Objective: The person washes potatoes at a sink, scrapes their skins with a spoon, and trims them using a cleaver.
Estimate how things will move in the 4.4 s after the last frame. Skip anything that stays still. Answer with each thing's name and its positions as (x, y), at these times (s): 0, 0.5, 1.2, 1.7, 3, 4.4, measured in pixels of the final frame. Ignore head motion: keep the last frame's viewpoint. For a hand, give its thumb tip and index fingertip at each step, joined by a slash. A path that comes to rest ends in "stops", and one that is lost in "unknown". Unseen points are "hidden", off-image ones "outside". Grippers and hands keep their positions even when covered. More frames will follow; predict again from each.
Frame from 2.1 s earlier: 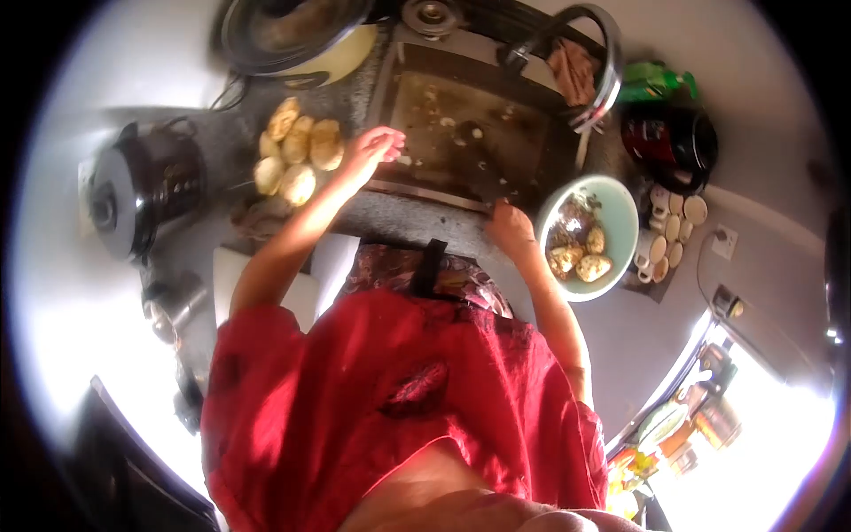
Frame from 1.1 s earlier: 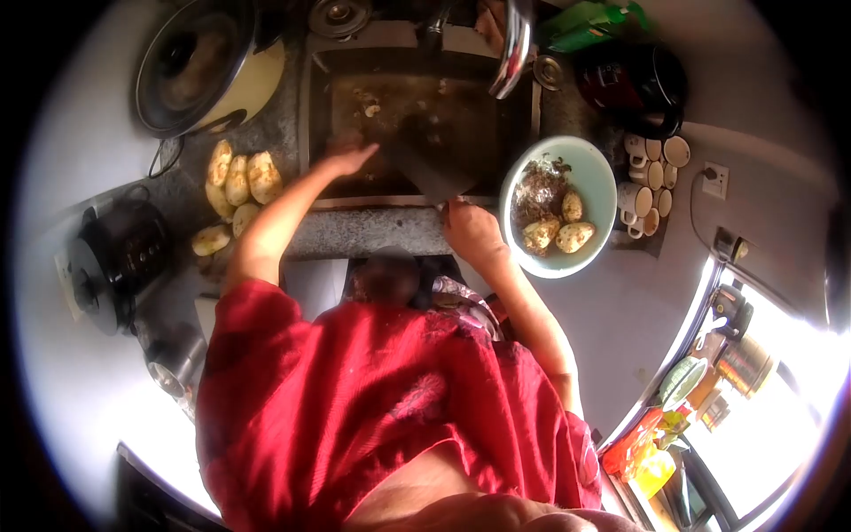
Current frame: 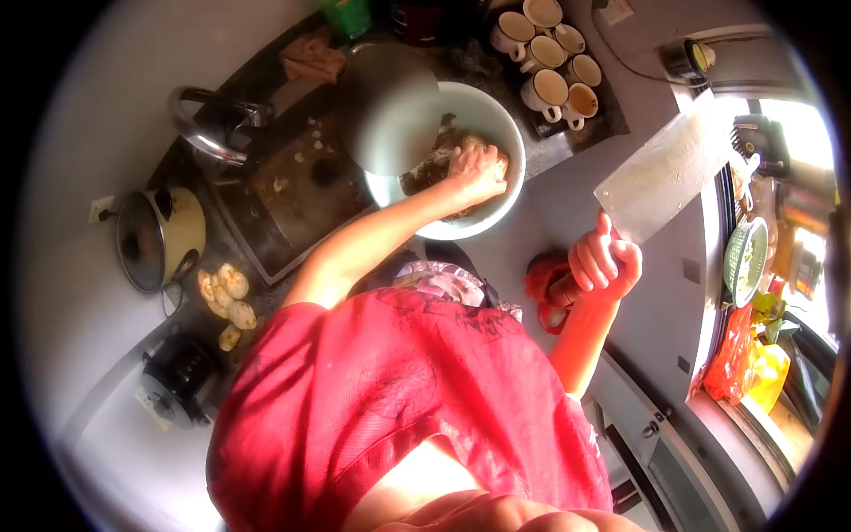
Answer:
steel cleaver: (665, 170) (602, 116) (438, 103) (368, 134) (244, 260) (264, 215)
scraped yellow potato: (476, 149) (339, 173) (293, 198) (267, 214) (249, 234) (254, 247)
left hand: (503, 184)/(489, 154) (324, 159)/(355, 155) (330, 203)/(317, 194) (261, 227)/(265, 196) (248, 262)/(253, 246) (238, 250)/(247, 231)
right hand: (619, 244)/(602, 213) (566, 202)/(541, 184) (435, 232)/(410, 222) (348, 257)/(341, 263) (304, 266)/(301, 247) (309, 252)/(315, 240)

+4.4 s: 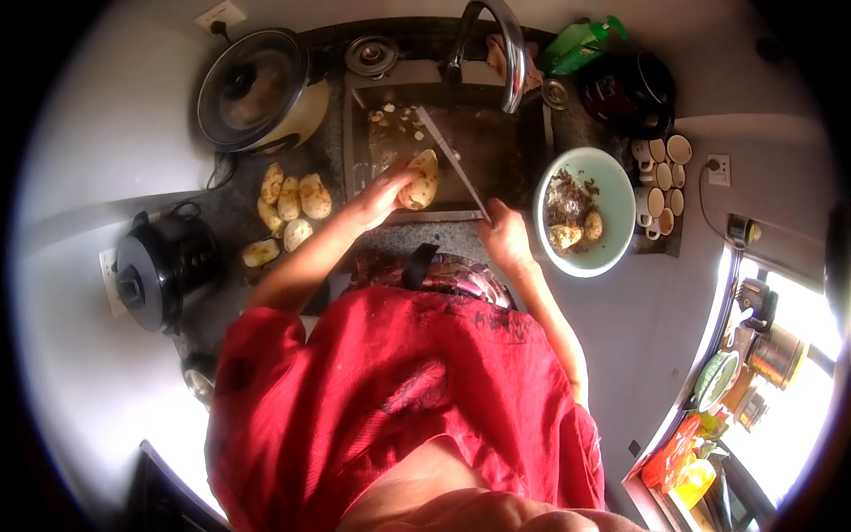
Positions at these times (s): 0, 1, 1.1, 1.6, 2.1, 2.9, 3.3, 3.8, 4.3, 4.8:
steel cleaver: (451, 161) (397, 184) (394, 186) (427, 169) (420, 177) (461, 149) (461, 149) (522, 194) (499, 196) (394, 202)
scraped yellow potato: (420, 181) (437, 166) (439, 169) (416, 187) (417, 191) (410, 176) (432, 184) (427, 168) (423, 156) (433, 170)
left hand: (416, 173)/(423, 162) (430, 194)/(434, 169) (432, 198)/(436, 173) (434, 192)/(431, 165) (421, 200)/(429, 176) (388, 164)/(410, 164) (412, 168)/(430, 171) (426, 159)/(414, 151) (427, 125)/(444, 144) (405, 172)/(424, 165)
right hand: (482, 222)/(488, 215) (471, 232)/(479, 212) (468, 233)/(477, 213) (476, 230)/(483, 216) (476, 227)/(479, 217) (477, 221)/(481, 235) (476, 223)/(479, 235) (519, 253)/(517, 261) (506, 257)/(506, 259) (471, 238)/(477, 217)

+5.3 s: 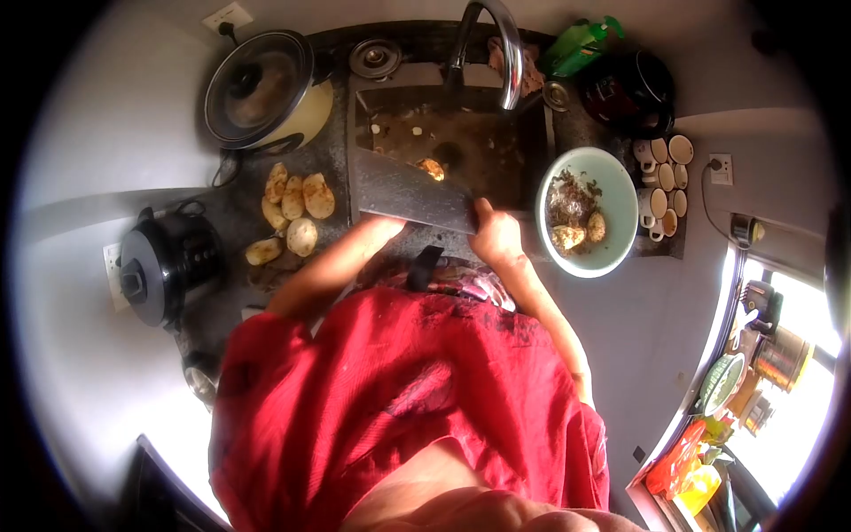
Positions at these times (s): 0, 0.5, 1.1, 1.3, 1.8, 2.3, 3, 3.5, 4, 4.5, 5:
steel cleaver: (414, 193) (380, 200) (418, 180) (399, 185) (456, 158) (405, 188) (396, 200) (401, 189) (425, 184) (398, 199) (433, 177)
scraped yellow potato: (431, 170) (428, 170) (429, 163) (434, 168) (420, 182) (422, 166) (423, 170) (427, 167) (429, 169) (431, 170) (413, 183)
left hand: (407, 171)/(421, 169) (399, 169)/(419, 163) (401, 155)/(426, 161) (406, 163)/(430, 170) (407, 157)/(423, 161) (394, 156)/(416, 161) (389, 167)/(405, 164) (411, 159)/(425, 159) (407, 168)/(427, 167) (408, 174)/(426, 157) (435, 195)/(431, 160)
right hand: (478, 229)/(479, 211) (461, 236)/(465, 216) (474, 229)/(483, 215) (465, 233)/(473, 216) (485, 218)/(494, 209) (471, 228)/(477, 211) (468, 235)/(472, 217) (467, 230)/(475, 212) (480, 225)/(486, 211) (476, 238)/(479, 219) (481, 230)/(490, 212)

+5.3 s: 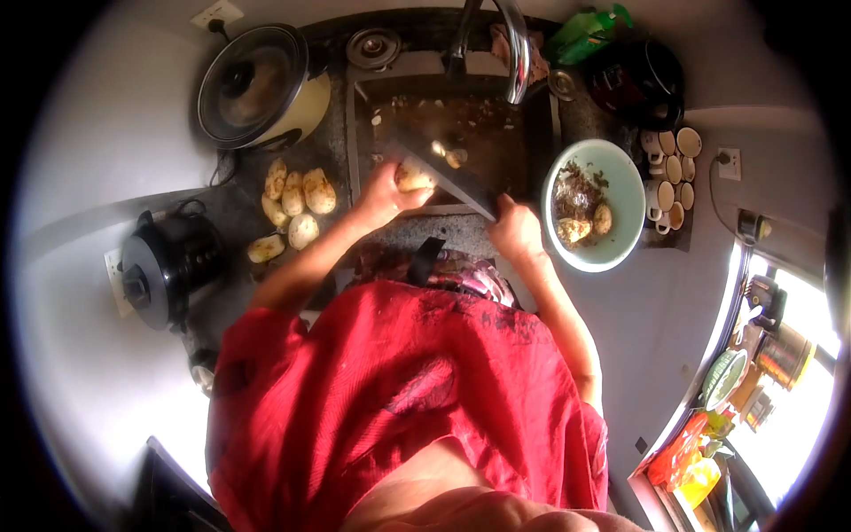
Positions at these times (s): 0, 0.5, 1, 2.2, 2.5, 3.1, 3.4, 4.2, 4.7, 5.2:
steel cleaver: (443, 172) (453, 159) (441, 174) (403, 192) (387, 210) (425, 188) (428, 171) (424, 177) (388, 215) (467, 162)
scraped yellow potato: (415, 176) (421, 164) (420, 185) (440, 159) (437, 166) (433, 160) hidden hidden (421, 166) (422, 176)
left hand: (432, 198)/(424, 156) (404, 142)/(431, 142) (406, 152)/(426, 150) (406, 155)/(427, 161) (420, 160)/(445, 170) (409, 156)/(430, 154) (397, 148)/(413, 144) (410, 163)/(428, 163) (406, 151)/(429, 165) (406, 150)/(429, 158)
right hand: (494, 220)/(500, 205) (485, 220)/(492, 214) (490, 220)/(499, 206) (475, 234)/(485, 216) (471, 240)/(477, 218) (490, 219)/(494, 204) (483, 220)/(491, 204) (477, 228)/(484, 210) (469, 244)/(471, 219) (504, 210)/(512, 198)

